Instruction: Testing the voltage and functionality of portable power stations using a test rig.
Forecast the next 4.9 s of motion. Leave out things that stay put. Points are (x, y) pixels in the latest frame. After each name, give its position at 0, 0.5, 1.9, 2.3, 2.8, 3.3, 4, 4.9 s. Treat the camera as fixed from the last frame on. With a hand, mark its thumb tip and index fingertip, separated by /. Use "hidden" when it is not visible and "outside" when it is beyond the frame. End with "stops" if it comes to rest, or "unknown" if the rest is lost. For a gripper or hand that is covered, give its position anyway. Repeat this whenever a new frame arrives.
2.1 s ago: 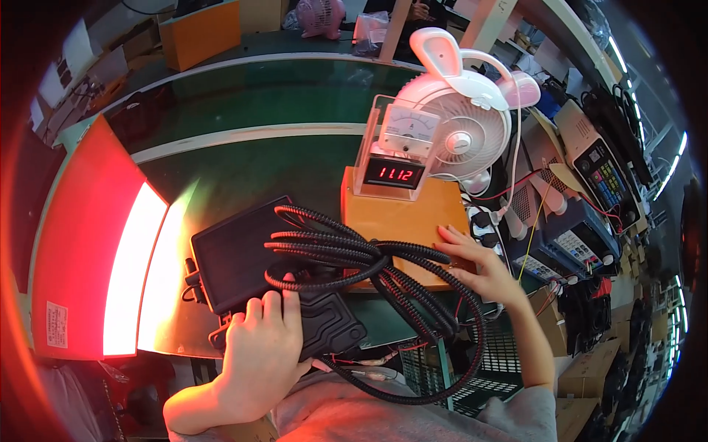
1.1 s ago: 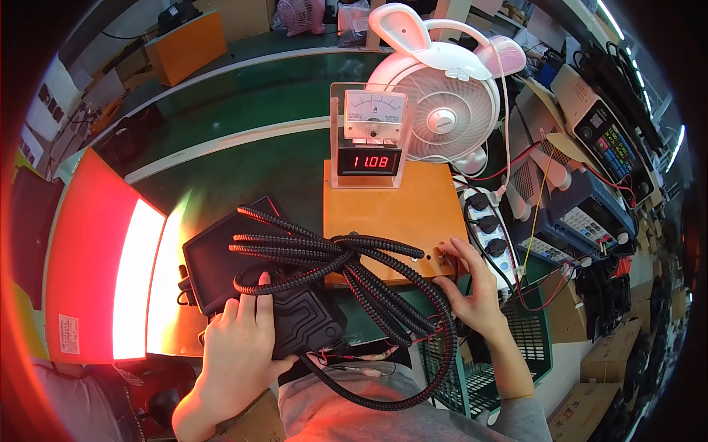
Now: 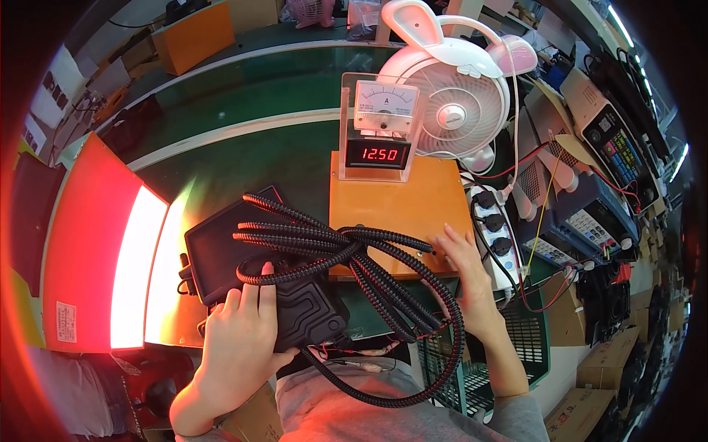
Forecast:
black power station case with corrugated cable: (263, 276) (265, 275) (242, 302) (175, 297) (158, 276) (171, 286) (199, 303) (199, 303)
red and black test leads with clips: (371, 352) (371, 352) (371, 352) (371, 352) (371, 352) (371, 352) (344, 359) (341, 341)
left hand: (287, 353)/(265, 271) (290, 353)/(267, 272) (192, 355)/(202, 319) (145, 347)/(155, 321) (117, 309)/(125, 293) unknown
right hand: (431, 280)/(439, 237) (422, 276)/(428, 231) (371, 213)/(368, 199) (259, 130)/(257, 113) (267, 262)/(251, 212) (271, 291)/(256, 257) (331, 374)/(326, 339) (337, 344)/(336, 336)

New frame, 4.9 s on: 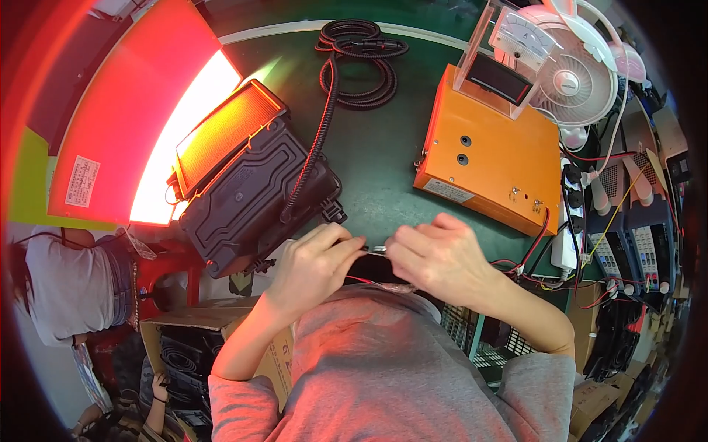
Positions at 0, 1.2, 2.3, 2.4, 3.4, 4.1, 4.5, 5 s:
black power station case with corrugated cable: (252, 182) (252, 182) (259, 40) (267, 37) outside outside stops
red and black test leads with clips: (389, 265) (434, 294) (424, 272) stops
left hand: (359, 255)/(359, 241) (337, 316)/(333, 291) (228, 70)/(249, 48) (232, 67)/(256, 46) (297, 12)/(296, 4) (499, 56)/(501, 83) unknown
right hand: (400, 262)/(404, 252) (426, 308)/(428, 291) outside outside (413, 21)/outside (639, 335)/(640, 328) (635, 287)/(629, 294) (638, 304)/(638, 309)

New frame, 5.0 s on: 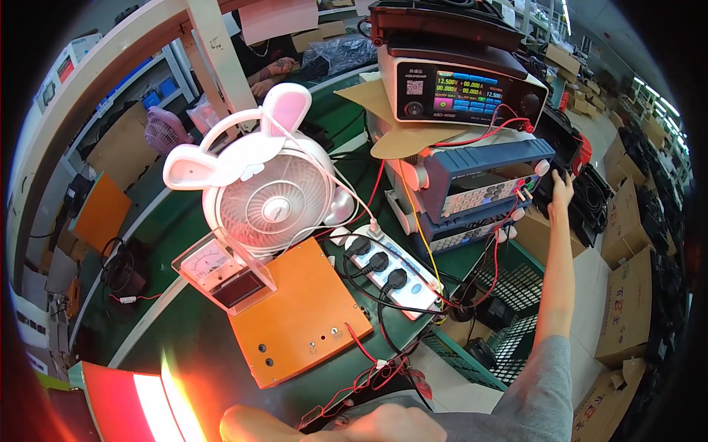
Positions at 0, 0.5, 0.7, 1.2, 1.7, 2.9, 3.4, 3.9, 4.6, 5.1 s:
black power station case with corrugated cable: (556, 155) (577, 128) (574, 115) (566, 73) (564, 51) (651, 91) hidden (111, 345) (202, 432) (202, 398)
right hand: (552, 168)/(558, 166) (592, 142)/(592, 137) (596, 129)/(595, 123) (586, 89)/(583, 82) (579, 70)/(578, 65) unknown

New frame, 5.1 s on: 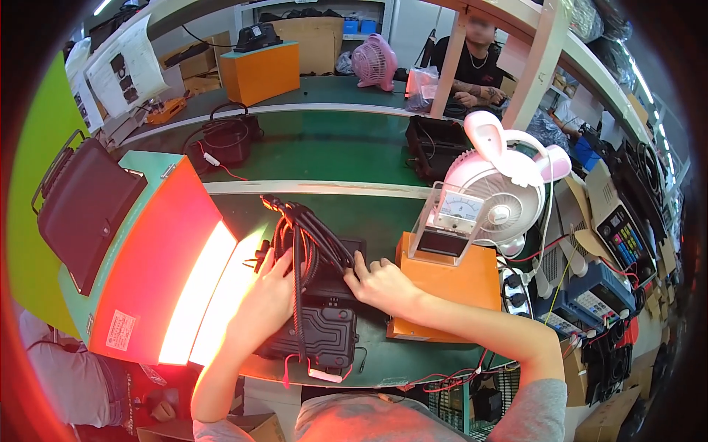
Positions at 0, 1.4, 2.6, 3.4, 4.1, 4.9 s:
black power station case with corrugated cable: (313, 304) (321, 298) (314, 317) stops
open black power station case: (435, 146) (363, 138) (340, 192) (343, 196) (331, 213) (331, 213)
coiled black corrugated cable: hidden (441, 118) (441, 118) (441, 118) (441, 118) (392, 149)
left hand: (303, 289)/(300, 262) (324, 315)/(312, 280) (300, 332)/(309, 305) (283, 325)/(293, 306) (315, 142)/(313, 147) (329, 137)/(344, 130)
right hand: (361, 282)/(351, 267) (361, 103)/(366, 104) (363, 179)/(402, 183) (358, 180)/(371, 161) (357, 118)/(367, 108) (403, 117)/(395, 113)

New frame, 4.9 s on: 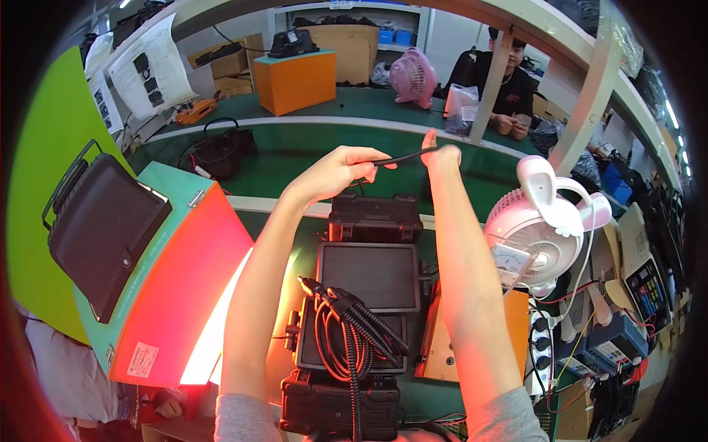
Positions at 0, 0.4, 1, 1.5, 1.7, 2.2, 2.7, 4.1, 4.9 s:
coiled black corrugated cable: (434, 177) (441, 86) (413, 295) stops
red and black test leads with clips: (423, 420) (423, 420) (423, 420) (424, 431) (420, 438) (418, 429) (416, 425) (430, 433) (432, 432)
left hand: (377, 169)/(392, 161) (350, 213)/(360, 193) (277, 355)/(263, 330) (304, 378)/(290, 347) (302, 389)/(282, 353) outside (334, 440)/outside outside outside
right hand: (448, 145)/(439, 139) (419, 70)/(389, 76) (427, 320)/(459, 325) (431, 439)/(436, 431) (432, 423)/(430, 418) outside/(426, 437) outside/(424, 440) (433, 432)/(421, 426) (434, 437)/(427, 427)

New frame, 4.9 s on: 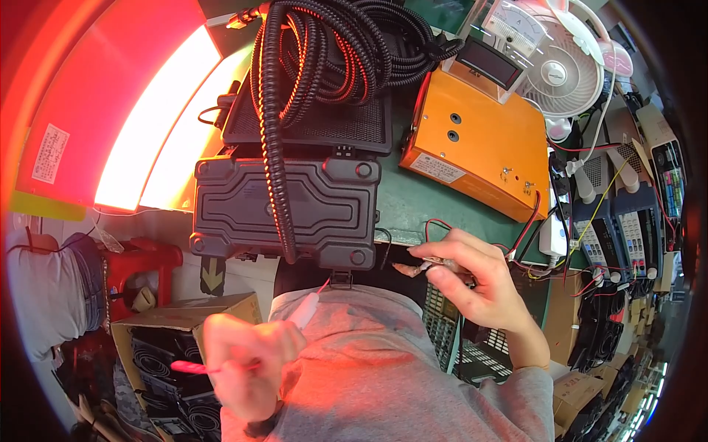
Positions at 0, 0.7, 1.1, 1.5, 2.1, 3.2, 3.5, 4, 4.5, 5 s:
red and black test leads with clips: (426, 266) (419, 272) (418, 256) (412, 256) (408, 252) (399, 309) (408, 292) (392, 304) stops
left hand: (281, 359)/(269, 325) (378, 260)/(398, 259) (380, 247)/(398, 247) (380, 247)/(397, 244) (380, 249)/(394, 242) (333, 326)/(331, 326) (353, 323)/(355, 319) (362, 313)/(368, 301) (365, 313)/(370, 301) (365, 307)/(369, 293)
right hand: (429, 275)/(418, 254) (421, 286)/(421, 271) (423, 264)/(422, 252) (416, 266)/(415, 253) (409, 269)/(417, 243) (378, 328)/(374, 321) (394, 301)/(391, 287) (395, 309)/(384, 299) stops

